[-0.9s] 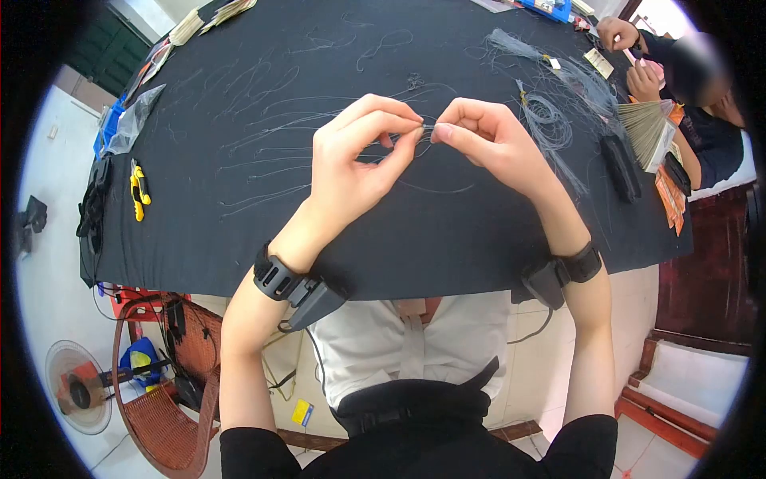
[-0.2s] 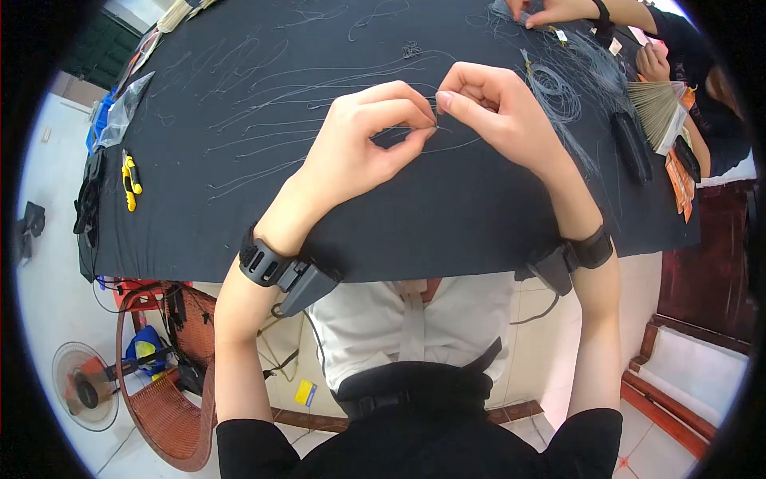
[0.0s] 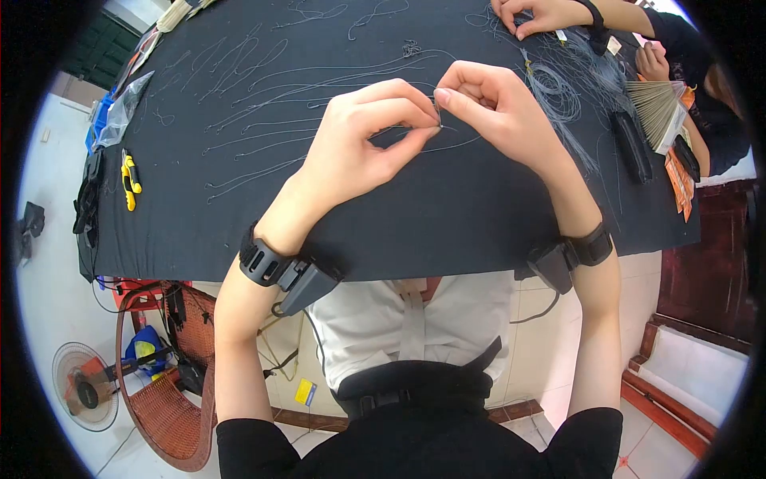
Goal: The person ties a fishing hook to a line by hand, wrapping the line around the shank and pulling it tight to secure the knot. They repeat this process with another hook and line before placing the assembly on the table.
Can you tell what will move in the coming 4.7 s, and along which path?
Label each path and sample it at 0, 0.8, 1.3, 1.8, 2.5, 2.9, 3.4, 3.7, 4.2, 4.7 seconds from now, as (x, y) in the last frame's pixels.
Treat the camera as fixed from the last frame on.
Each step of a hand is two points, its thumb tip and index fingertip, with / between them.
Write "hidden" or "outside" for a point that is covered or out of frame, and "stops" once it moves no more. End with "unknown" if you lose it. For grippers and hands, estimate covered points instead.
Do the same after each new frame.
small metal fishing hook: (439, 125) (407, 88) (420, 112) (436, 119) (437, 118) (438, 118) (411, 92) (416, 97) (437, 116) (442, 119)
thin gray fishing line: (437, 111) (415, 100) (421, 118) (433, 107) (435, 106) (442, 103) (420, 100) (419, 106) (435, 106) (439, 108)
left hand: (427, 131)/(427, 125) (400, 96)/(402, 89) (414, 113)/(416, 111) (425, 123)/(426, 119) (424, 125)/(427, 118) (426, 126)/(427, 118) (401, 99)/(406, 93) (406, 102)/(409, 100) (427, 122)/(428, 117) (424, 126)/(431, 118)
right hand: (440, 98)/(446, 107) (424, 116)/(433, 123) (427, 119)/(431, 128) (442, 93)/(434, 110) (446, 95)/(436, 110) (453, 83)/(449, 104) (436, 102)/(429, 116) (427, 111)/(421, 124) (445, 87)/(433, 102) (448, 82)/(440, 103)

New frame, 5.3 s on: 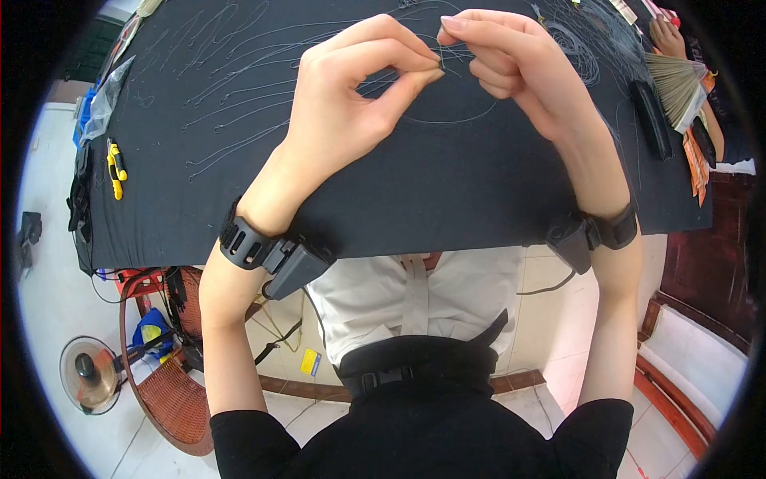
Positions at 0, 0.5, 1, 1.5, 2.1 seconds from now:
small metal fishing hook: (442, 66) (404, 42) (418, 58) (437, 70) (445, 72)
thin gray fishing line: (440, 51) (417, 48) (421, 63) (432, 60) (440, 58)
left hand: (422, 74)/(429, 65) (401, 45)/(404, 38) (411, 61)/(414, 57) (427, 76)/(427, 70) (429, 81)/(435, 69)
right hand: (457, 23)/(445, 44) (438, 54)/(429, 69) (433, 56)/(424, 71) (439, 35)/(434, 57) (447, 29)/(440, 51)

